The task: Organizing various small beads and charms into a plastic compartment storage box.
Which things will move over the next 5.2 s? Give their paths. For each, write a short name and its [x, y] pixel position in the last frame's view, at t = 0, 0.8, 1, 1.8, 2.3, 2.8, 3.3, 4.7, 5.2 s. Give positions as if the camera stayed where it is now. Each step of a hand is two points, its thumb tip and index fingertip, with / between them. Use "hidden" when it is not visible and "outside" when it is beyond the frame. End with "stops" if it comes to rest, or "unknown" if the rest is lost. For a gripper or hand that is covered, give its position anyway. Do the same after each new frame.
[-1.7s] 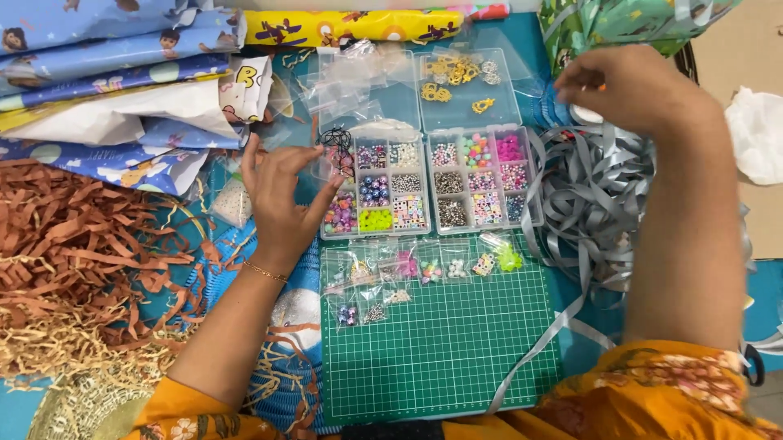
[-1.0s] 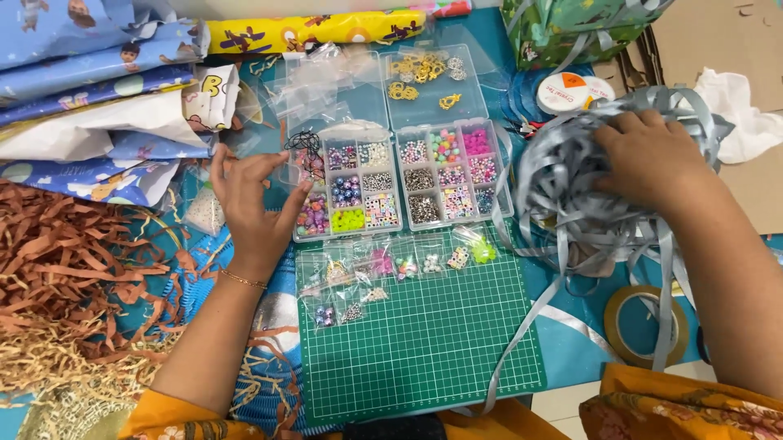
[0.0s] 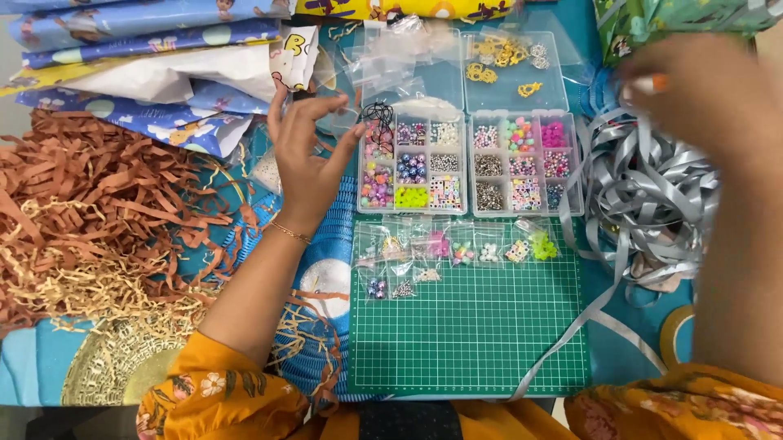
small clear zip bag for pink beads: [346, 119] [333, 122] [345, 126] [366, 141] [352, 137] [356, 140] [364, 144] [348, 127] [339, 116]
left hand: [365, 125]/[347, 104] [354, 126]/[332, 109] [364, 132]/[348, 113] [386, 146]/[372, 125] [373, 140]/[360, 122] [372, 140]/[359, 121] [386, 146]/[371, 130] [366, 132]/[351, 102] [358, 127]/[335, 96]
right hand: [627, 90]/[616, 79] [375, 141]/[379, 136] [370, 118]/[372, 118] [381, 144]/[377, 141] [370, 141]/[357, 133] [370, 155]/[357, 134] [382, 153]/[381, 147] [362, 121]/[354, 113] [387, 112]/[389, 103]

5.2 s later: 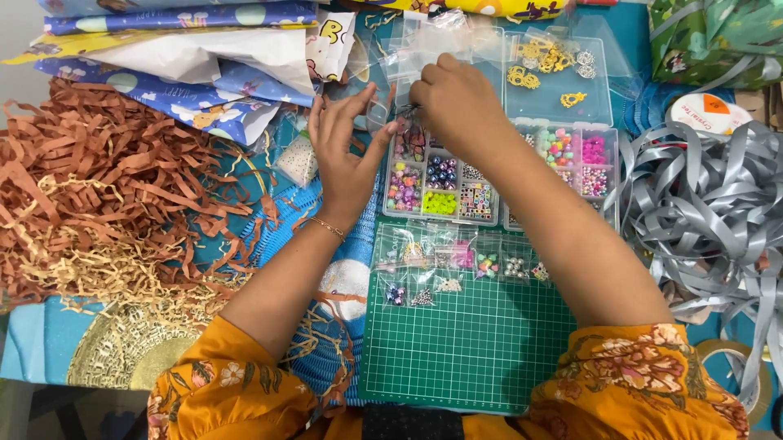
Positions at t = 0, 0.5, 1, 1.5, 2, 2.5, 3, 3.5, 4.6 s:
black cord loops: [406, 112] [416, 106] [428, 99] [425, 93] hidden hidden hidden hidden hidden
left hand: [395, 125]/[374, 90] [397, 124]/[373, 90] [401, 126]/[379, 92] [391, 124]/[372, 87] [354, 114]/[345, 74] [383, 123]/[370, 83] [365, 115]/[354, 75] [375, 121]/[364, 78] [369, 118]/[362, 78]
right hand: [422, 109]/[424, 100] [410, 124]/[412, 109] [402, 99]/[412, 92] [409, 90]/[418, 91] [402, 137]/[417, 138] [375, 109]/[387, 104] [399, 134]/[407, 130] [390, 89]/[389, 70] [411, 114]/[427, 118]

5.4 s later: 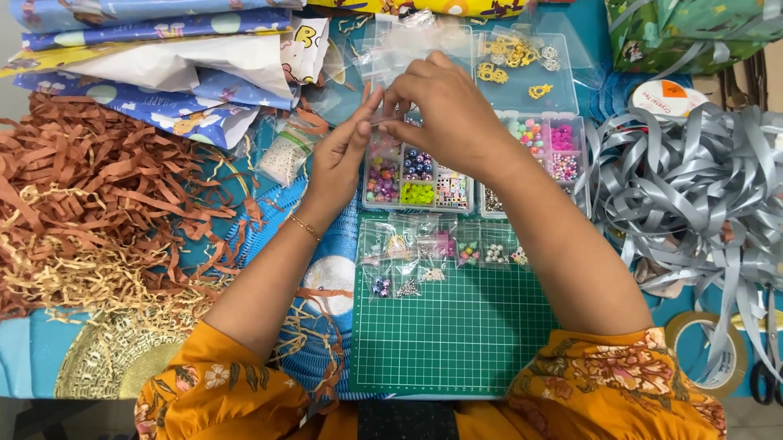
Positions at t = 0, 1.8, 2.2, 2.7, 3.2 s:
small clear zip bag for pink beads: [378, 122] [467, 280] stops
loose tan and brown paper shreds: [306, 330] [299, 276] [319, 290] stops
left hand: [368, 127]/[380, 93] [31, 394]/[206, 231] [360, 106]/[360, 96] [355, 99]/[360, 92] [367, 109]/[370, 103]
right hand: [382, 128]/[393, 114] [322, 291]/[308, 266] [448, 75]/[441, 78] [425, 44]/[426, 42] [418, 45]/[420, 43]

